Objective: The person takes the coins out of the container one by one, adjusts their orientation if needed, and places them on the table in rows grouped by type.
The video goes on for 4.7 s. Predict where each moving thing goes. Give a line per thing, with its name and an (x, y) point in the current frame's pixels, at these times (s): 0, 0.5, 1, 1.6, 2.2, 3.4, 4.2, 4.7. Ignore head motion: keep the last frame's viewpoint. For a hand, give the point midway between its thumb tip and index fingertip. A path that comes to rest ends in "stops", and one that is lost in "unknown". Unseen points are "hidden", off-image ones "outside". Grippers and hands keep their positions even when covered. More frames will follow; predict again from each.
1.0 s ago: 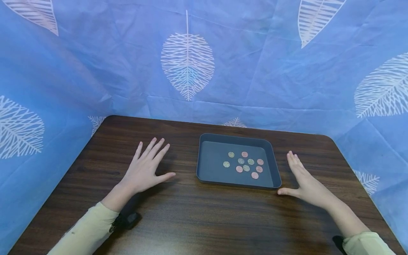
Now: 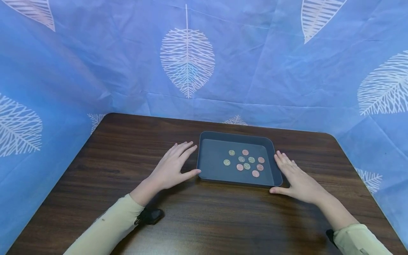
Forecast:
left hand: (203, 158) (218, 159) (228, 157) (235, 156) (238, 156) (234, 160) (236, 159) (230, 153)

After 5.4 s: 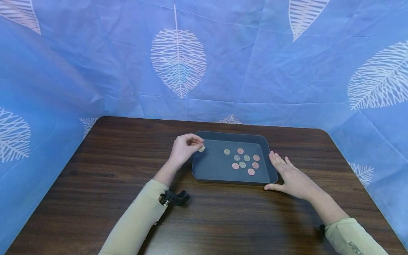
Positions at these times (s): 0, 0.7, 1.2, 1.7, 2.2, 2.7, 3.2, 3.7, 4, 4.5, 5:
gold coin: (201, 148) (189, 147) (185, 149) stops
left hand: (208, 143) (194, 141) (192, 144) (191, 145) (191, 144) (191, 144) (191, 145) (190, 144) (190, 139) (201, 133) (216, 132)

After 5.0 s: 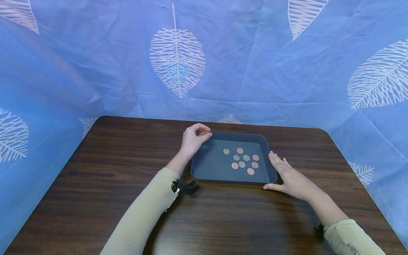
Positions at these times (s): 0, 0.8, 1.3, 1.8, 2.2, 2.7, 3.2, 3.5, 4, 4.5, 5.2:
left hand: (216, 132) (236, 140) (235, 145) (234, 149) (234, 149) (234, 150) (234, 150) (235, 152) (236, 152) (240, 150) (235, 147)

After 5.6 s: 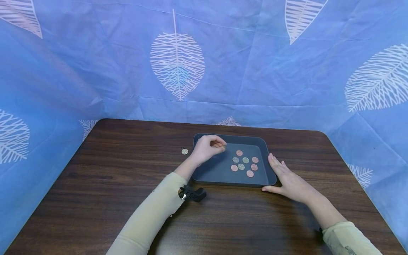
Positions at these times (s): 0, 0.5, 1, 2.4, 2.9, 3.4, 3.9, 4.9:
gold coin: (222, 147) (212, 145) (202, 143) (181, 146) (178, 148) (177, 150) stops
left hand: (230, 147) (219, 144) (209, 142) (187, 144) (184, 147) stops

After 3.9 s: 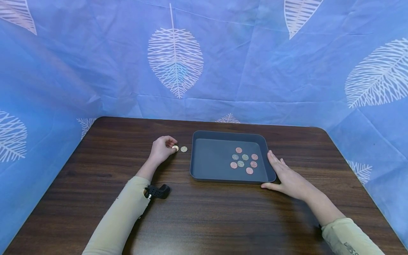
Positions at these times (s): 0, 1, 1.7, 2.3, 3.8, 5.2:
left hand: (182, 146) (181, 146) (197, 139) (221, 144) (241, 162) (239, 163)

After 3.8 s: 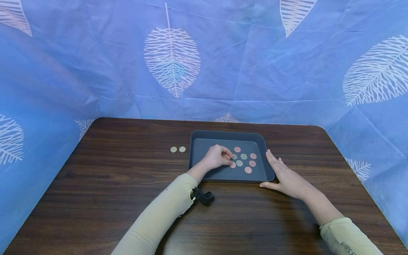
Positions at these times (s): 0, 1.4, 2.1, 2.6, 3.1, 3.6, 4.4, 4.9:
copper coin: (233, 165) (231, 163) (232, 164) (230, 160) (216, 157) (206, 154) (189, 151) (183, 151)
left hand: (239, 161) (237, 163) (238, 162) (234, 159) (222, 155) (211, 152) (194, 148) (188, 149)

